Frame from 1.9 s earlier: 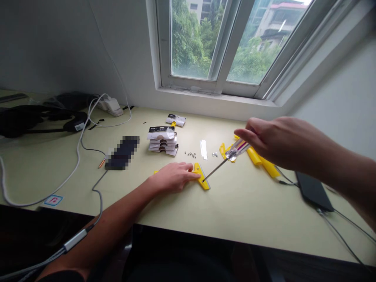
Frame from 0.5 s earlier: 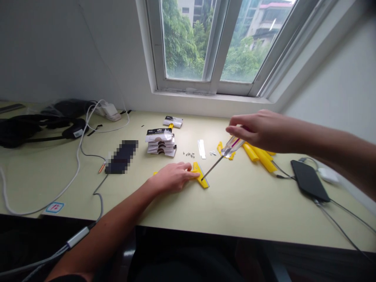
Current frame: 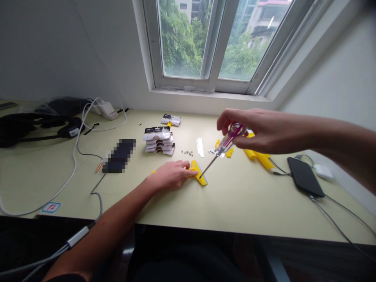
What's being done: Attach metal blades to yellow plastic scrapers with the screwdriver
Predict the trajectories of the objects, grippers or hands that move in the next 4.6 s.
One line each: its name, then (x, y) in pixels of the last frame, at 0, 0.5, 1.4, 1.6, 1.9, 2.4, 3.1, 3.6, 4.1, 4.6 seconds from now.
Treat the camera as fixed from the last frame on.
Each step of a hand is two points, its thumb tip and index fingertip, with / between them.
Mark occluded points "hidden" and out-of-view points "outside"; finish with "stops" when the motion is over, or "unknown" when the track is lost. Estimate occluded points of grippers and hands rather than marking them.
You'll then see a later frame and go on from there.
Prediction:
yellow plastic scraper: (190, 171) (191, 172) (190, 172) (190, 171) (190, 172) (190, 172) (190, 172) (190, 168) (181, 164) (182, 164)
metal scraper blade: (202, 173) (203, 173) (203, 173) (202, 173) (202, 174) (203, 173) (203, 173) (202, 172) (201, 173) (199, 148)
left hand: (187, 176)/(199, 175) (187, 176)/(199, 175) (188, 177)/(199, 175) (188, 177)/(198, 175) (188, 176)/(198, 175) (188, 177)/(199, 175) (188, 176)/(199, 175) (184, 173)/(196, 170) (175, 169)/(186, 165) (177, 170)/(188, 167)
right hand: (224, 140)/(219, 133) (222, 136)/(223, 132) (223, 131)/(224, 129) (223, 138)/(219, 133) (225, 135)/(224, 132) (225, 141)/(224, 136) (231, 134)/(232, 115) (211, 167)/(209, 163) (206, 189)/(190, 166) (203, 159)/(196, 139)

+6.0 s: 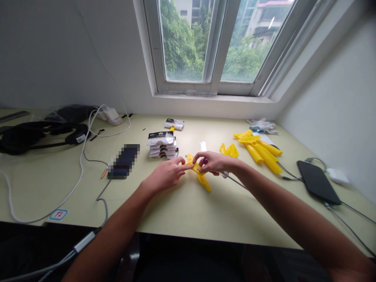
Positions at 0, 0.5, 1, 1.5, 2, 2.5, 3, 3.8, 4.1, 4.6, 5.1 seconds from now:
screwdriver with clear and purple handle: (226, 174) (226, 175) (208, 160) (215, 161) (214, 165) (215, 164) (216, 164) (217, 164) (216, 163) (230, 163) (229, 160)
yellow plastic scraper: (188, 165) (187, 166) (186, 168) (186, 168) (188, 165) (187, 166) (187, 169) (187, 167) (187, 166) (182, 167) (173, 157)
left hand: (184, 173)/(196, 167) (183, 173)/(195, 166) (182, 175)/(192, 171) (183, 175)/(194, 169) (183, 172)/(194, 167) (184, 173)/(195, 167) (184, 176)/(194, 172) (184, 172)/(196, 166) (183, 173)/(195, 166) (179, 173)/(190, 167) (182, 157)/(177, 153)
right hand: (202, 172)/(194, 165) (198, 169)/(198, 170) (195, 158)/(193, 159) (192, 156)/(191, 156) (192, 163)/(186, 157) (192, 162)/(191, 163) (191, 167)/(193, 167) (191, 163)/(188, 162) (193, 156)/(191, 157) (195, 157)/(191, 158) (196, 149)/(194, 152)

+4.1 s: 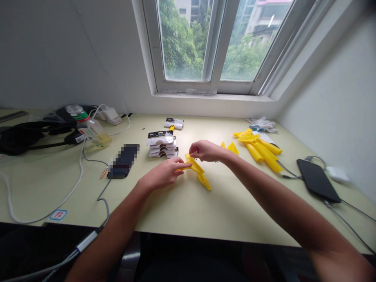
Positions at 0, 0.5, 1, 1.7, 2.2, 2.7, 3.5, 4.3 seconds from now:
screwdriver with clear and purple handle: (216, 161) (230, 162) (229, 159) (296, 138) (279, 157) (259, 180) (272, 191) (244, 180)
yellow plastic scraper: (187, 164) (182, 166) (173, 156) (259, 148) (264, 149) stops
yellow plastic clamp plate: (204, 180) (204, 180) (204, 180) (204, 180) (204, 180) (205, 180) (235, 150) hidden
left hand: (183, 172)/(195, 164) (179, 172)/(190, 166) (182, 156)/(177, 152) (190, 167)/(194, 168) (190, 172)/(193, 170) (212, 192)/(206, 165) (239, 163)/(239, 144) (200, 169)/(201, 174)
right hand: (193, 155)/(191, 156) (195, 156)/(191, 157) (196, 148)/(194, 151) (260, 129)/(260, 133) (261, 127)/(264, 131) (215, 172)/(218, 172) (229, 182)/(233, 185) (214, 174)/(212, 177)

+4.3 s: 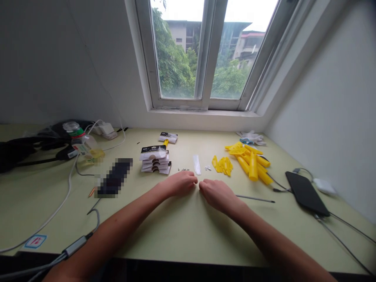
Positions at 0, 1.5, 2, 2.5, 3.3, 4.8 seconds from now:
screwdriver with clear and purple handle: (236, 196) (240, 203) (235, 194) stops
yellow plastic scraper: (166, 143) (166, 143) (166, 143) (166, 143) (187, 149) (175, 165)
black and white cardboard sleeve: (168, 137) (168, 137) (168, 137) (168, 136) (190, 124) (182, 146)
left hand: (192, 185)/(194, 190) (200, 189)/(207, 183) unknown
right hand: (206, 189)/(205, 193) (210, 196)/(211, 201) (183, 147)/(183, 148) (173, 133)/(175, 133) (202, 126)/(207, 126) (181, 157)/(186, 144)

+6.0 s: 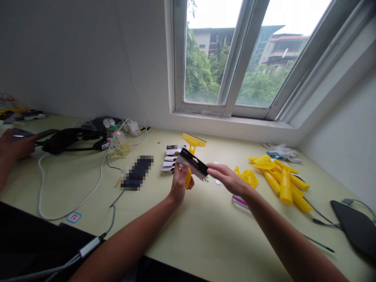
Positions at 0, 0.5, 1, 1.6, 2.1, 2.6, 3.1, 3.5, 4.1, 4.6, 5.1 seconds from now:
screwdriver with clear and purple handle: (258, 211) (258, 211) (258, 211) (258, 211) (275, 220) (303, 182) (245, 176) (244, 178) (243, 177) (240, 180) (234, 165)
yellow plastic scraper: (191, 157) (208, 161) (233, 150) (218, 163) (205, 180) (206, 199) (211, 207) stops
black and white cardboard sleeve: (192, 164) (205, 174) (211, 180) (177, 150) stops
left hand: (187, 163)/(189, 165) (199, 173)/(193, 161) (203, 179)/(204, 183) (175, 149)/(172, 146) (201, 185)/(205, 184) (194, 206)/(213, 200) (201, 211)/(219, 210) stops
right hand: (207, 174)/(198, 172) (205, 167)/(204, 166) (233, 145)/(234, 145) (214, 159)/(214, 161) (232, 195)/(233, 189) (298, 176)/(284, 167) (241, 157)/(251, 169) (240, 158)/(250, 169) (239, 160)/(249, 170) (238, 163)/(248, 173) (230, 155)/(237, 144)

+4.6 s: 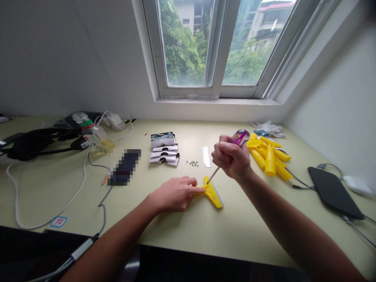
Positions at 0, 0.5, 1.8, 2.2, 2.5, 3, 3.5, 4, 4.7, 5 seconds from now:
screwdriver with clear and purple handle: (224, 161) (218, 147) (222, 149) (222, 148) (219, 150) (220, 154) (215, 155) (215, 153) (219, 153) (217, 149)
left hand: (190, 196)/(208, 192) (190, 194)/(207, 191) (187, 189)/(203, 188) (187, 190)/(203, 188) (205, 186)/(202, 184) (210, 178)/(211, 181) stops
right hand: (220, 144)/(231, 153) (213, 137)/(220, 124) (223, 136)/(221, 131) (225, 134)/(225, 135) (221, 130)/(218, 131) (218, 133)/(221, 132) (217, 144)/(214, 134) (219, 138)/(218, 137) (220, 137)/(221, 136) (217, 133)/(223, 131)

